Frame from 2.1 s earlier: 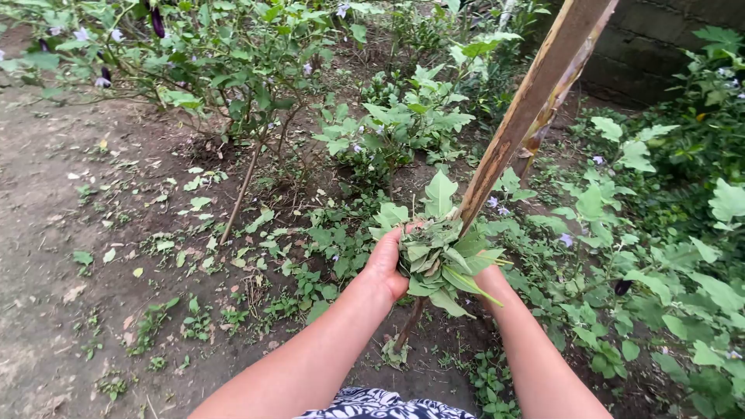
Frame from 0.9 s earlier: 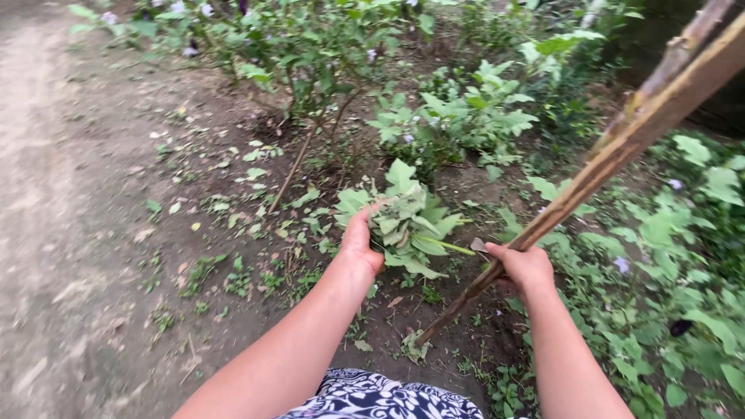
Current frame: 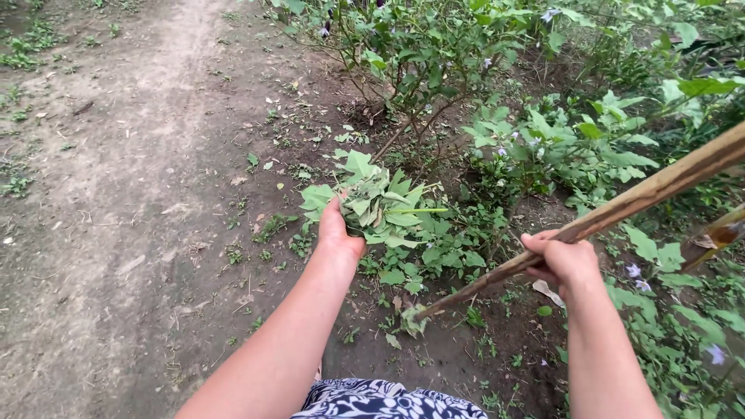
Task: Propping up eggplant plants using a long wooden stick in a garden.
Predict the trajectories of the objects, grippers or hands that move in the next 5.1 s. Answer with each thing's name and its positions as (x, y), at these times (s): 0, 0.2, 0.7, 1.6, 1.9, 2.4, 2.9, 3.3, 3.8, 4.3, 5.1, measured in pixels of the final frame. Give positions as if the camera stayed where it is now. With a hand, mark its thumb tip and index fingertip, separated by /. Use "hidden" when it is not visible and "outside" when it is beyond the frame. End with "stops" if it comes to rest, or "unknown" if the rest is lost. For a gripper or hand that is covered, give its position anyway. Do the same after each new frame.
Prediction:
long wooden stick: (588, 226) (553, 199) (481, 142) (425, 108) (428, 86) (448, 105) (456, 73) (454, 62) (441, 64) (436, 43) (451, 44)
bunch of green leaves: (372, 204) (348, 184) (309, 135) (279, 102) (289, 108) (304, 88) (328, 73) (330, 64) (329, 56) stops
left hand: (344, 190)/(360, 183) (325, 171)/(339, 166) (282, 127)/(297, 120) (257, 94)/(271, 91) (263, 99)/(276, 95) (278, 80)/(291, 76) (307, 64)/(318, 61) (316, 53)/(324, 52) (317, 45)/(325, 45) stops
right hand: (526, 238)/(530, 240) (489, 212)/(495, 214) (427, 163)/(432, 163) (373, 133)/(377, 133) (396, 96)/(401, 97) (405, 125)/(408, 126) (405, 103)/(407, 105) (417, 81)/(422, 82) (416, 72)/(421, 73) (411, 55)/(417, 55) (424, 56)/(431, 55)

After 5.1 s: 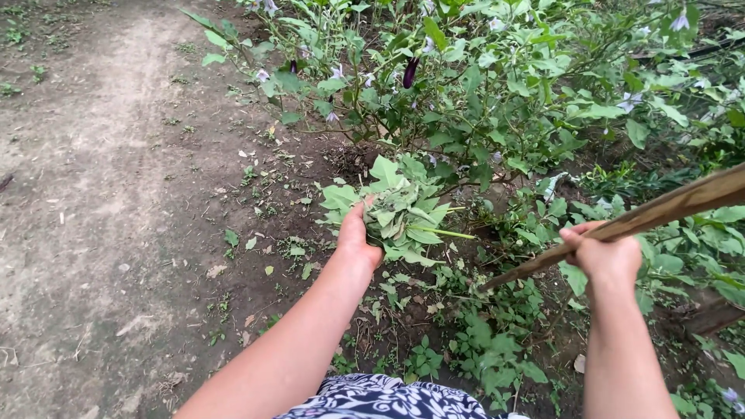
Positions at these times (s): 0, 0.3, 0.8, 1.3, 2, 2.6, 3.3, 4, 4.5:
long wooden stick: (615, 229) (615, 229) (621, 227) (629, 247) (639, 253) (657, 210) (637, 251) (635, 275) (631, 267)
bunch of green leaves: (393, 212) (395, 208) (391, 209) (391, 207) (412, 210) (424, 213) (415, 220) (425, 226) (422, 226)
left hand: (370, 197)/(383, 193) (373, 195)/(385, 192) (369, 195)/(381, 192) (368, 193)/(380, 189) (390, 194)/(404, 190) (406, 193)/(420, 192) (394, 199)/(407, 198) (405, 203)/(416, 202) (401, 203)/(412, 202)
right hand: (561, 234)/(570, 232) (561, 232)/(566, 230) (571, 232)/(579, 228) (594, 247)/(599, 242) (581, 254)/(586, 249) (595, 213)/(605, 217) (604, 238)/(609, 243) (570, 263)/(574, 262) (566, 258)/(572, 255)

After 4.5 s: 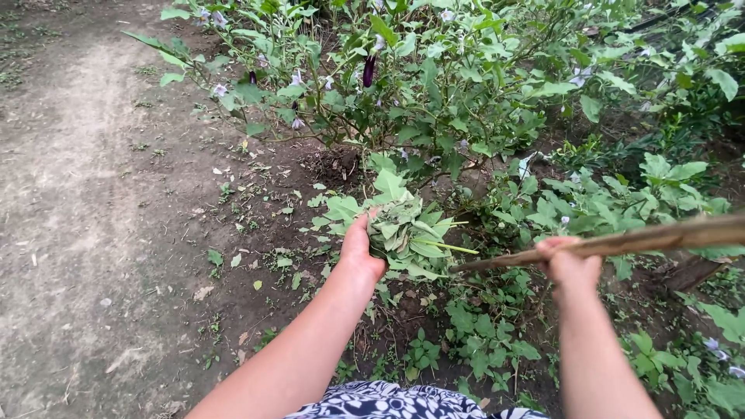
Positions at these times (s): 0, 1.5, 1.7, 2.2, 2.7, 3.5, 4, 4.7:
long wooden stick: (602, 246) (596, 249) (595, 249) (541, 252) (496, 254) (378, 259) (446, 245) (492, 198)
bunch of green leaves: (399, 228) (391, 224) (389, 224) (400, 242) (402, 268) (395, 250) (381, 233) (214, 164)
left hand: (376, 208)/(386, 206) (366, 207)/(377, 205) (366, 208)/(377, 205) (374, 221)/(388, 220) (384, 232)/(399, 238) (376, 219)/(396, 223) (348, 210)/(368, 214) (184, 155)/(209, 145)
right hand: (541, 243)/(546, 240) (557, 232)/(561, 240) (558, 231)/(560, 241) unknown

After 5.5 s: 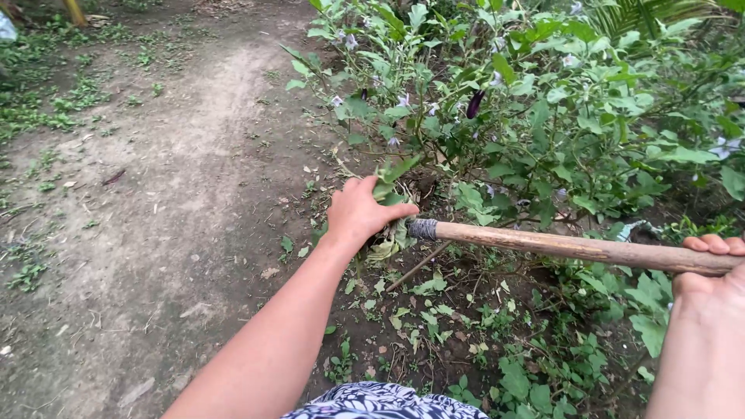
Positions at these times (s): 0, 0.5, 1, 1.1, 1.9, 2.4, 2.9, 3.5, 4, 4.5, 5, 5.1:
long wooden stick: (565, 247) (556, 259) (550, 254) (547, 251) (558, 232) (557, 230) (570, 233) (587, 236) (583, 239) (598, 257) (636, 279) (638, 283)
bunch of green leaves: (382, 196) (383, 248) (378, 259) (375, 260) (371, 259) (370, 256) (365, 264) (361, 249) (364, 255) (385, 263) (424, 261) (426, 263)
left hand: (416, 206)/(377, 179) (397, 258)/(391, 243) (394, 269)/(379, 248) (387, 266)/(374, 248) (378, 261)/(358, 242) (378, 259)/(357, 241) (361, 253)/(342, 241) (343, 229)/(341, 229) (345, 234)/(349, 238) (360, 243)/(372, 245) (405, 243)/(427, 245) (408, 243)/(430, 247)
right hand: outside/(738, 258) (736, 235)/(726, 244) (727, 211)/(720, 233) (718, 204)/(712, 228) outside/(723, 184) outside/(725, 188) unknown

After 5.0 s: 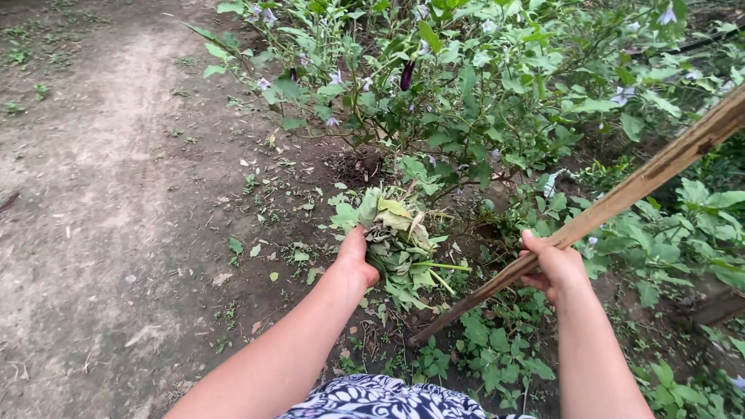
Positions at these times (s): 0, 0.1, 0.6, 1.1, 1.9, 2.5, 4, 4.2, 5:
long wooden stick: (582, 225) (584, 228) (586, 292) (576, 286) (591, 262) (592, 292) (584, 257) (587, 245) (588, 265)
bunch of green leaves: (390, 239) (392, 240) (379, 236) (366, 244) (372, 242) (375, 241) (371, 236) (371, 241) (370, 251)
left hand: (369, 223)/(391, 222) (372, 223)/(394, 223) (353, 228)/(376, 223) (340, 240)/(360, 230) (348, 237)/(367, 230) (351, 232)/(370, 224) (346, 231)/(363, 223) (346, 232)/(365, 224) (349, 239)/(369, 234)
right hand: (526, 234)/(528, 244) (527, 241)/(531, 250) (553, 277)/(558, 281) (590, 260)/(595, 268) (594, 243)/(601, 246) (555, 268)/(561, 271) (560, 242)/(567, 244) (577, 229)/(584, 231) (573, 249)/(582, 253)

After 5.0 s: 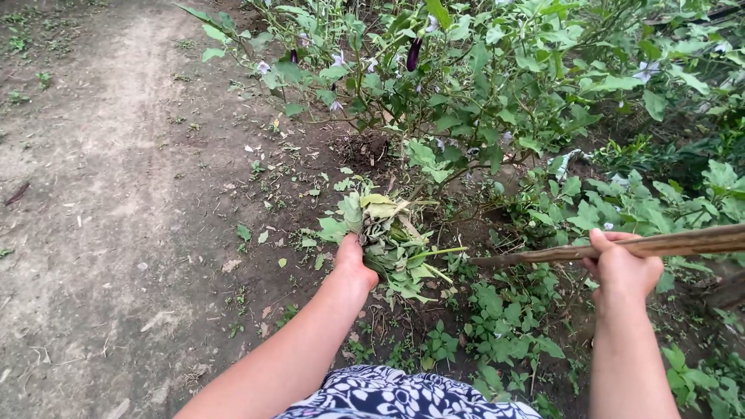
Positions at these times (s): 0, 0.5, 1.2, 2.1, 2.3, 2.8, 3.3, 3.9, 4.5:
long wooden stick: (608, 249) (610, 260) (611, 244) (597, 308) (611, 275) (622, 276) (651, 287) (649, 275) (639, 268)
bunch of green leaves: (382, 239) (384, 237) (382, 238) (382, 236) (377, 236) (390, 239) (406, 247) stops
left hand: (361, 227)/(381, 222) (362, 229)/(382, 221) (359, 229)/(379, 221) (358, 228)/(377, 220) (355, 228)/(374, 221) (371, 230)/(391, 224) (389, 233)/(407, 228) (390, 239)/(409, 233) (386, 238)/(406, 232)
right hand: (593, 233)/(602, 237) (595, 242)/(602, 246) (594, 229)/(603, 232) (545, 276)/(552, 278) (585, 261)/(594, 261) (626, 256)/(635, 261) (623, 269)/(631, 273) (627, 258)/(635, 261) (610, 252)/(617, 255)

